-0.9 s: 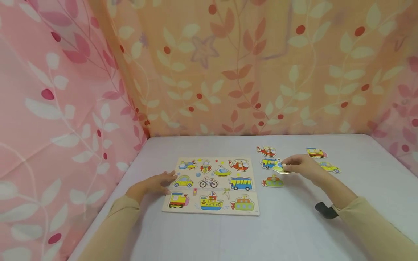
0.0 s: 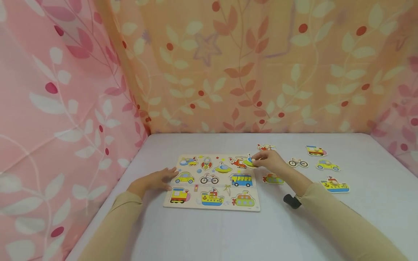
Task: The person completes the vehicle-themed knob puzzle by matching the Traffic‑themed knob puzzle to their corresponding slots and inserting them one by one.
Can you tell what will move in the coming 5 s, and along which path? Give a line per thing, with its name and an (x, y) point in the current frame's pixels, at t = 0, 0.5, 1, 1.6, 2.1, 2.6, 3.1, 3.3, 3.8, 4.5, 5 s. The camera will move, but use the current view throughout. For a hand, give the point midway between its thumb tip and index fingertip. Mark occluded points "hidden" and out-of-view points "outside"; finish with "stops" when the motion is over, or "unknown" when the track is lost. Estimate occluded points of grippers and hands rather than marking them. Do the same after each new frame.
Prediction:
yellow and blue UFO puzzle piece: (250, 162) (239, 163) (231, 164) (225, 166) (223, 168) stops
right hand: (251, 162) (240, 162) (233, 164) (227, 165) (225, 168) (222, 169) (250, 156) (267, 155) (289, 148) (272, 146) (269, 147)

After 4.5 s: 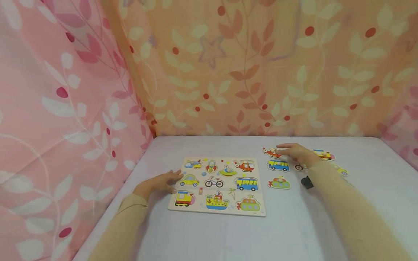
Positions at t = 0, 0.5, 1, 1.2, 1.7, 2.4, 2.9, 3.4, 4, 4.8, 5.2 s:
red helicopter puzzle piece: (272, 153) (272, 153) (272, 153) (271, 152) (272, 153) (272, 154) (273, 155) (265, 158) (250, 164) (245, 166) (244, 166)
right hand: (278, 149) (274, 151) (272, 152) (272, 152) (272, 152) (273, 152) (273, 153) (265, 155) (251, 163) (246, 163) (244, 164)

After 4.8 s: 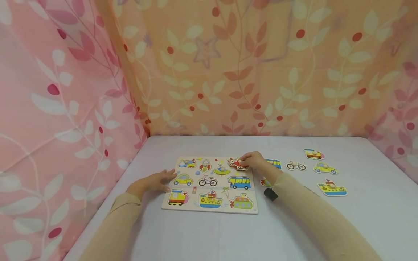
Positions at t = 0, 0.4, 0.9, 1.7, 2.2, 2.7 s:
right hand: (240, 162) (237, 164) (237, 165) (239, 165) (249, 162) (267, 162)

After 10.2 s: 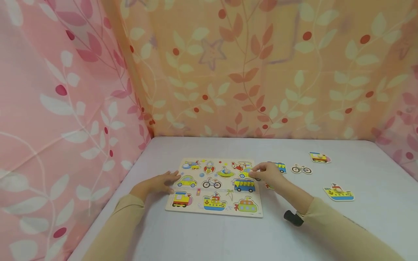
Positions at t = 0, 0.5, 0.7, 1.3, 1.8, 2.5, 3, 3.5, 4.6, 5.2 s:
yellow car puzzle piece: (247, 174) (231, 175) (226, 176) (213, 180) (201, 180) (188, 179) stops
right hand: (250, 174) (234, 177) (229, 177) (214, 181) (201, 182) (188, 180) (187, 182) (196, 176) (242, 168) (270, 166)

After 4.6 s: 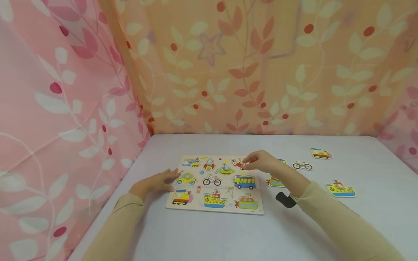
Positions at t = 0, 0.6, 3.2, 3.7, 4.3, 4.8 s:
bicycle puzzle piece: (302, 165) hidden hidden (299, 164) (281, 165) (268, 165)
right hand: (242, 166) (270, 163) unknown

